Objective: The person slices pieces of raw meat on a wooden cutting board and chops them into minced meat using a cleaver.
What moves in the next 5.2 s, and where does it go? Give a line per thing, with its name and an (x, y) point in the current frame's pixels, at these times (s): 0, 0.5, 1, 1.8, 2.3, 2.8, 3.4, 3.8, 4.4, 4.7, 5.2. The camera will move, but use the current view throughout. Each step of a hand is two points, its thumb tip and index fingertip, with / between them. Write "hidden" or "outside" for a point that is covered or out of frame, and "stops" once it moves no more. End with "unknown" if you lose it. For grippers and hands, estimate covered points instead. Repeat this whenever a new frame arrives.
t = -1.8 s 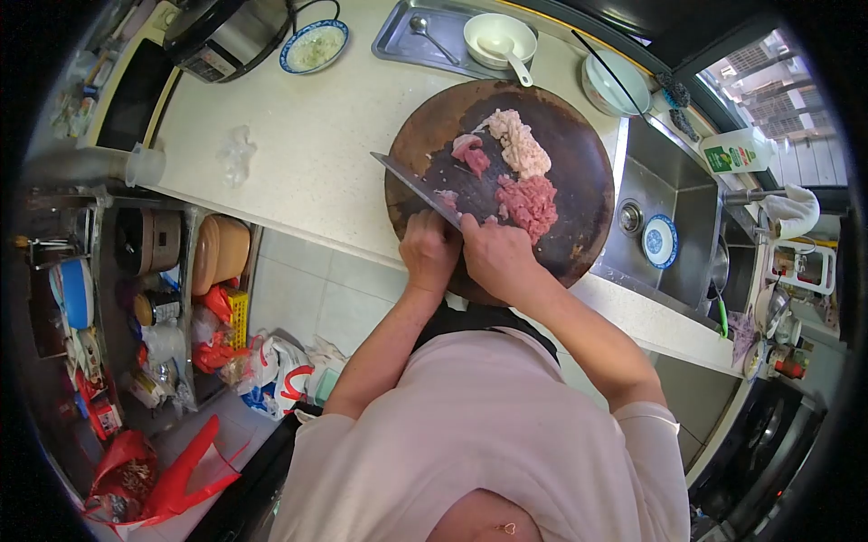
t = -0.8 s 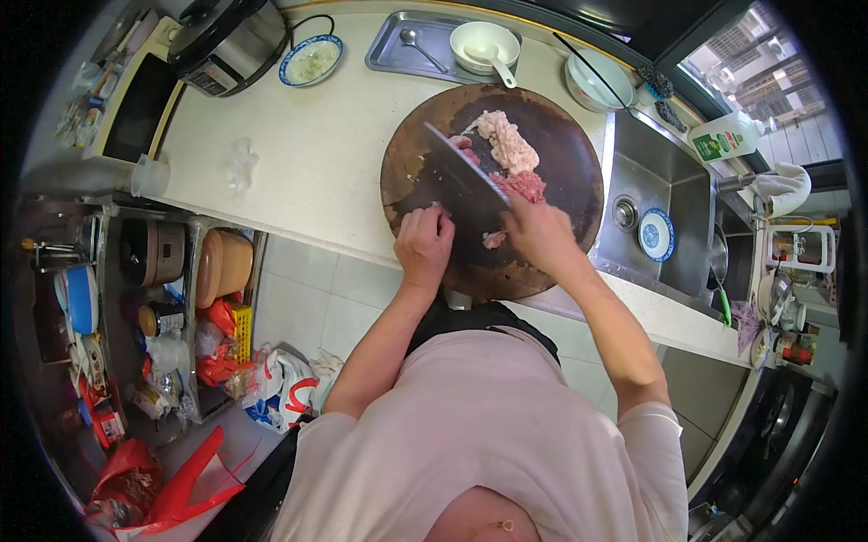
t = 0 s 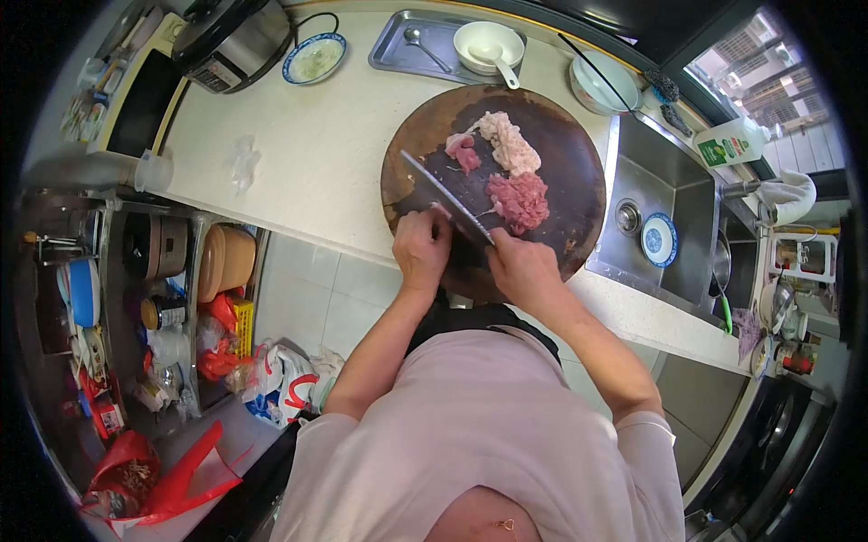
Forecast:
steel cleaver: (446, 199) (421, 183) (436, 177) (431, 204) (407, 176) (439, 210) (422, 177) (433, 203) (495, 160) (504, 158) (436, 207)
left hand: (441, 217)/(437, 215) (439, 216)/(437, 212) (437, 218)/(437, 216) (439, 224)/(437, 219) (441, 224)/(436, 219) (437, 219)/(435, 220) (438, 223)/(436, 215) (439, 221)/(437, 217) (442, 220)/(439, 217) (483, 223)/(485, 217) (435, 221)/(434, 218)
right hand: (492, 250)/(499, 245) (468, 233)/(473, 227) (493, 219)/(495, 212) (489, 231)/(493, 222) (461, 211)/(471, 206) (495, 258)/(498, 248) (472, 218)/(476, 214) (484, 247)/(488, 244) (525, 218)/(533, 217) (531, 224)/(537, 226) (488, 255)/(494, 254)

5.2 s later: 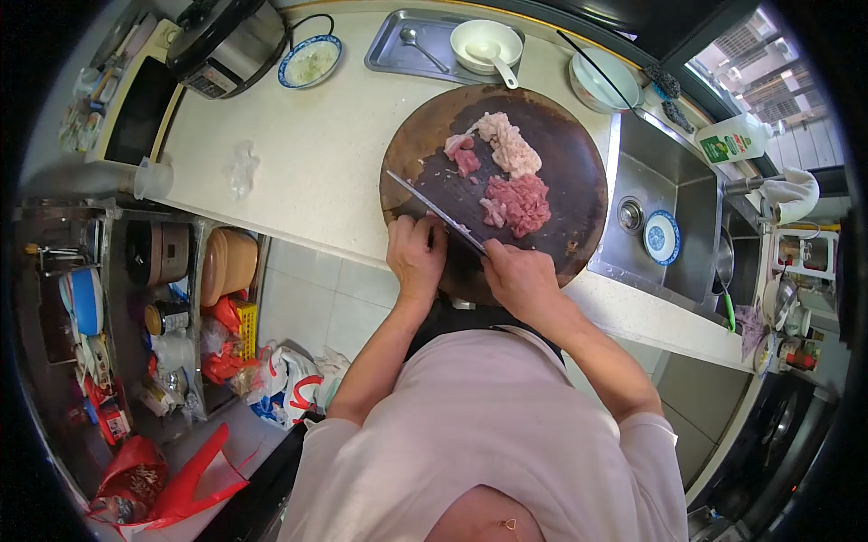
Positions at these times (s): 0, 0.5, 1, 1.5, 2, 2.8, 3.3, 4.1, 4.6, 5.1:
steel cleaver: (435, 213) (406, 200) (444, 219) (434, 189) (441, 225) (430, 205) (431, 201) (549, 177) (564, 191) (463, 206)
dark red meat piece: (467, 161) (467, 161) (467, 161) (467, 161) (467, 161) (467, 161) (467, 161) (467, 161) (466, 181) (455, 216)
left hand: (435, 226)/(434, 223) (440, 225)/(436, 218) (438, 226)/(433, 223) (431, 229)/(429, 226) (431, 222)/(427, 220) (433, 219)/(429, 216) (432, 219)/(426, 219) (485, 203)/(487, 193) (469, 182)/(461, 181) (449, 222)/(442, 213)
right hand: (489, 261)/(495, 259) (470, 245)/(474, 242) (495, 265)/(501, 262) (479, 236)/(488, 233) (501, 269)/(503, 262) (481, 247)/(486, 240) (477, 247)/(488, 246) (563, 244)/(572, 245) (569, 258)/(573, 257) (502, 266)/(507, 260)

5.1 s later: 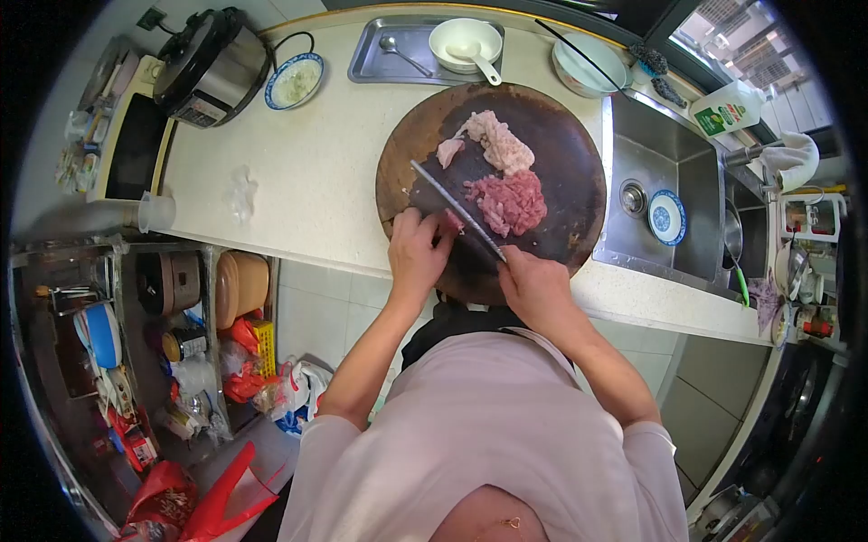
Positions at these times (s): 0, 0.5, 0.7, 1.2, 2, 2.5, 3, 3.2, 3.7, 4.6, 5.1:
steel cleaver: (457, 211) (457, 228) (430, 195) (456, 234) (453, 226) (432, 188) (461, 239) (421, 214) (443, 223) (451, 229) (418, 186)
left hand: (446, 228)/(439, 219) (458, 226)/(453, 212) (456, 229)/(450, 220) (458, 231)/(453, 222) (458, 237)/(455, 232) (459, 240)/(456, 231) (461, 233)/(453, 223) (460, 229)/(455, 219) (457, 237)/(454, 233) (459, 235)/(453, 224) (461, 238)/(459, 229)
right hand: (502, 267)/(507, 260) (501, 277)/(504, 270) (489, 242)/(494, 238) (514, 287)/(516, 281) (509, 267)/(517, 262) (486, 229)/(490, 224) (522, 274)/(523, 267) (486, 246)/(488, 238) (509, 256)/(511, 248) (522, 262)/(520, 253) (475, 221)/(479, 213)

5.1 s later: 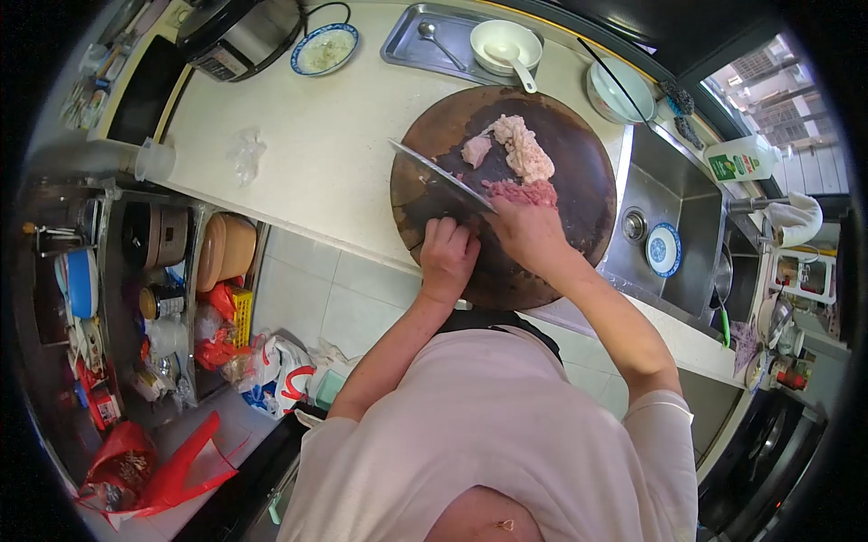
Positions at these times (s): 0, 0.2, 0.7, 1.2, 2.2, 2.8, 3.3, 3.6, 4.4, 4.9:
steel cleaver: (441, 176) (452, 209) (441, 200) (471, 232) (484, 240) (473, 212) (484, 243) (460, 222) (484, 236) (461, 216)
right hand: (492, 221)/(497, 214) (510, 250)/(515, 244) (504, 245)/(511, 238) (526, 275)/(532, 269) (538, 285)/(538, 277) (519, 262)/(526, 256) (541, 290)/(540, 279) (523, 267)/(520, 256) (534, 276)/(538, 269) (517, 259)/(523, 252)

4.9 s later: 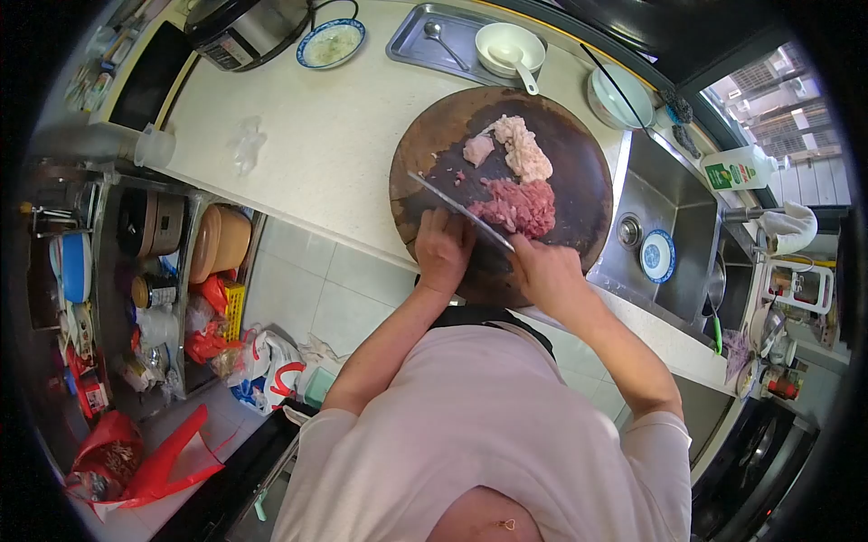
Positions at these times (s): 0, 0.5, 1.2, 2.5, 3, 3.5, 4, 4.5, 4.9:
steel cleaver: (460, 211) (451, 191) (473, 180) (530, 197) (568, 211) (517, 226) (512, 215) (508, 214) (464, 225)
pale pink fatty meat piece: (479, 149) (479, 149) (479, 149) (479, 149) (486, 144) (456, 204) (465, 206) (458, 221) (469, 213)
left hand: (465, 226)/(462, 225) (470, 225)/(467, 220) (471, 228)/(468, 227) (490, 216)/(489, 206) (485, 149)/(477, 143) (453, 185)/(438, 170) (463, 197)/(458, 190) (443, 224)/(436, 213) (466, 232)/(475, 210)
right hand: (513, 255)/(520, 249) (500, 235)/(507, 228) (506, 232)/(515, 229) (558, 256)/(565, 255) (569, 271)/(575, 274) (544, 283)/(550, 283) (539, 275)/(547, 275) (533, 278)/(538, 268) (509, 292)/(507, 269)

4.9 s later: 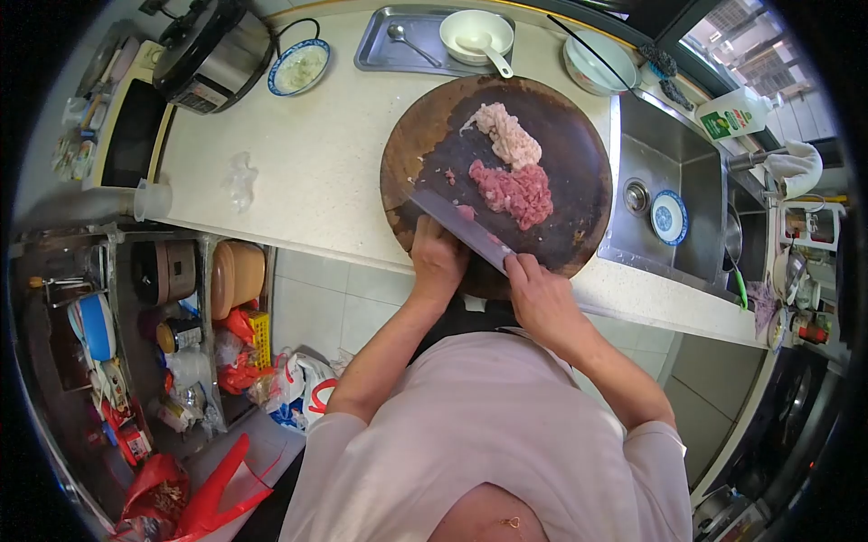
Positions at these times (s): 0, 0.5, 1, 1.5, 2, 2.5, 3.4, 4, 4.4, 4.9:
steel cleaver: (461, 226) (450, 200) (474, 225) (437, 189) (470, 220) (448, 209) (458, 205) (426, 194) (460, 223) (417, 197)
left hand: (465, 232)/(469, 209) (472, 225)/(472, 207) (474, 230)/(475, 212) (476, 227)/(473, 216) (475, 229)/(473, 207) (464, 230)/(460, 219) (460, 229)/(459, 224) (471, 227)/(469, 218) (468, 226)/(463, 220) (466, 221)/(463, 213)
right hand: (517, 286)/(511, 263) (510, 257)/(503, 239) (538, 281)/(528, 255) (501, 229)/(494, 213) (533, 261)/(523, 239) (523, 241)/(508, 222) (528, 249)/(518, 230) (495, 237)/(489, 225) (531, 266)/(520, 246) (490, 227)/(481, 214)

